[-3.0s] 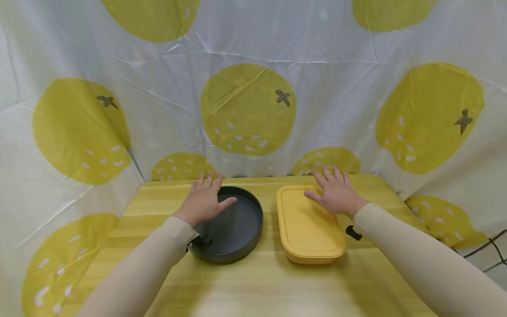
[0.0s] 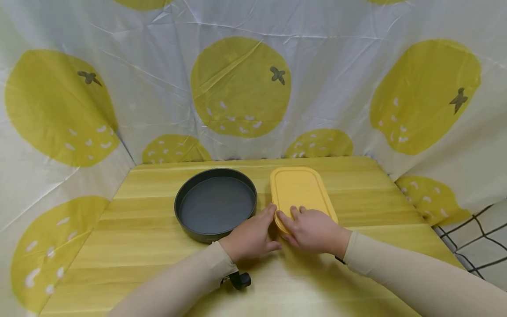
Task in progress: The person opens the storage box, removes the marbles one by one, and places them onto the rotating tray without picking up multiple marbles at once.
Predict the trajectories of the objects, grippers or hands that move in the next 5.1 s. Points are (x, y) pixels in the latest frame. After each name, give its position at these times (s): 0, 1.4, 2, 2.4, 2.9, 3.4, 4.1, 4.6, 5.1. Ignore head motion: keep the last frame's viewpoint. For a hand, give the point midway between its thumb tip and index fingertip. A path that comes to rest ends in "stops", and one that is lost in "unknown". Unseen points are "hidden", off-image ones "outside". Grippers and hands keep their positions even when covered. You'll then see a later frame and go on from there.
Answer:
yellow storage box lid: (302, 200) (301, 197) (304, 172) (312, 164) (335, 178) (344, 179) (357, 199) (358, 208) (358, 203)
right hand: (287, 225) (291, 217) (317, 187) (331, 173) (358, 161) (383, 170) (407, 213) (408, 231) (393, 215)

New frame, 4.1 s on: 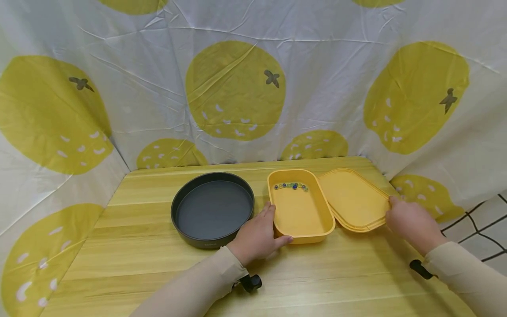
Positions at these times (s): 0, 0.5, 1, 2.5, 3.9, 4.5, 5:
blue glass marble: (276, 187) (276, 187) (276, 187) (276, 187) (276, 188) (271, 179) (268, 174)
right hand: (402, 212) (404, 229) (389, 214) (289, 177) (280, 191) (275, 180) (271, 176)

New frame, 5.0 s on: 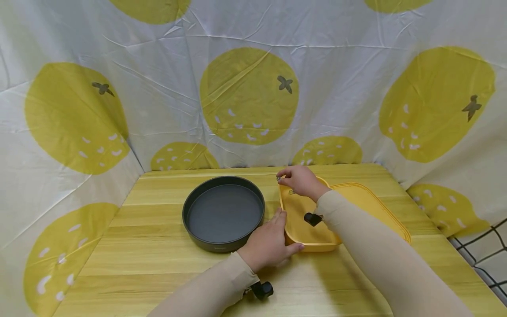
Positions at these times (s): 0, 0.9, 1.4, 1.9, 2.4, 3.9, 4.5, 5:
blue glass marble: (279, 179) (269, 179) (252, 181) (231, 189) (221, 198) (212, 194) stops
left hand: (301, 228) (223, 211) (200, 214) (199, 213) unknown
right hand: (283, 181) (273, 180) (255, 182) (234, 192) (225, 199) (295, 193) stops

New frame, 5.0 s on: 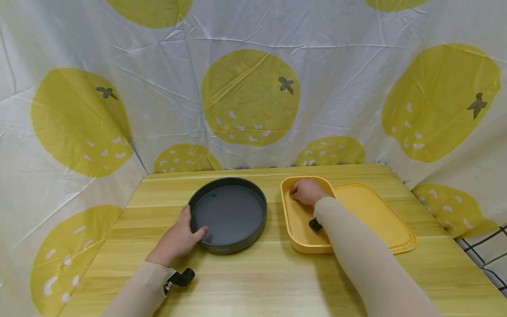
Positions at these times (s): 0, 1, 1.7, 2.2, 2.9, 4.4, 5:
yellow-green glass marble: (291, 193) (263, 177) (229, 188) (208, 195) stops
right hand: (296, 197) (268, 178) (233, 189) (235, 185) (296, 188) (297, 197) (297, 198)

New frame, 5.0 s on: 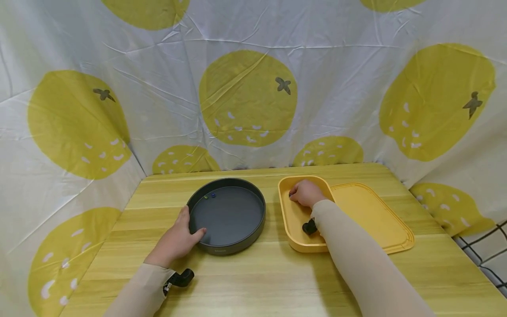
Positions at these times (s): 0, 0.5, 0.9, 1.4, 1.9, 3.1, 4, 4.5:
blue glass marble: (290, 194) (287, 189) (265, 178) (226, 188) (208, 209) stops
right hand: (296, 198) (293, 192) (274, 179) (240, 187) (243, 184) (300, 193) stops

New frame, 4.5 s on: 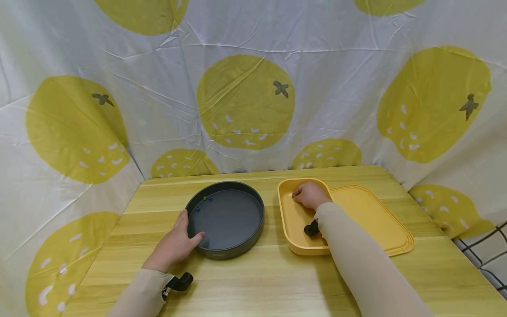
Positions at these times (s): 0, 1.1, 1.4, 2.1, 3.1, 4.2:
green glass marble: (293, 195) (276, 180) (257, 181) (232, 190) (212, 200) (212, 200)
right hand: (299, 199) (280, 181) (262, 182) (237, 190) (297, 188) (302, 199)

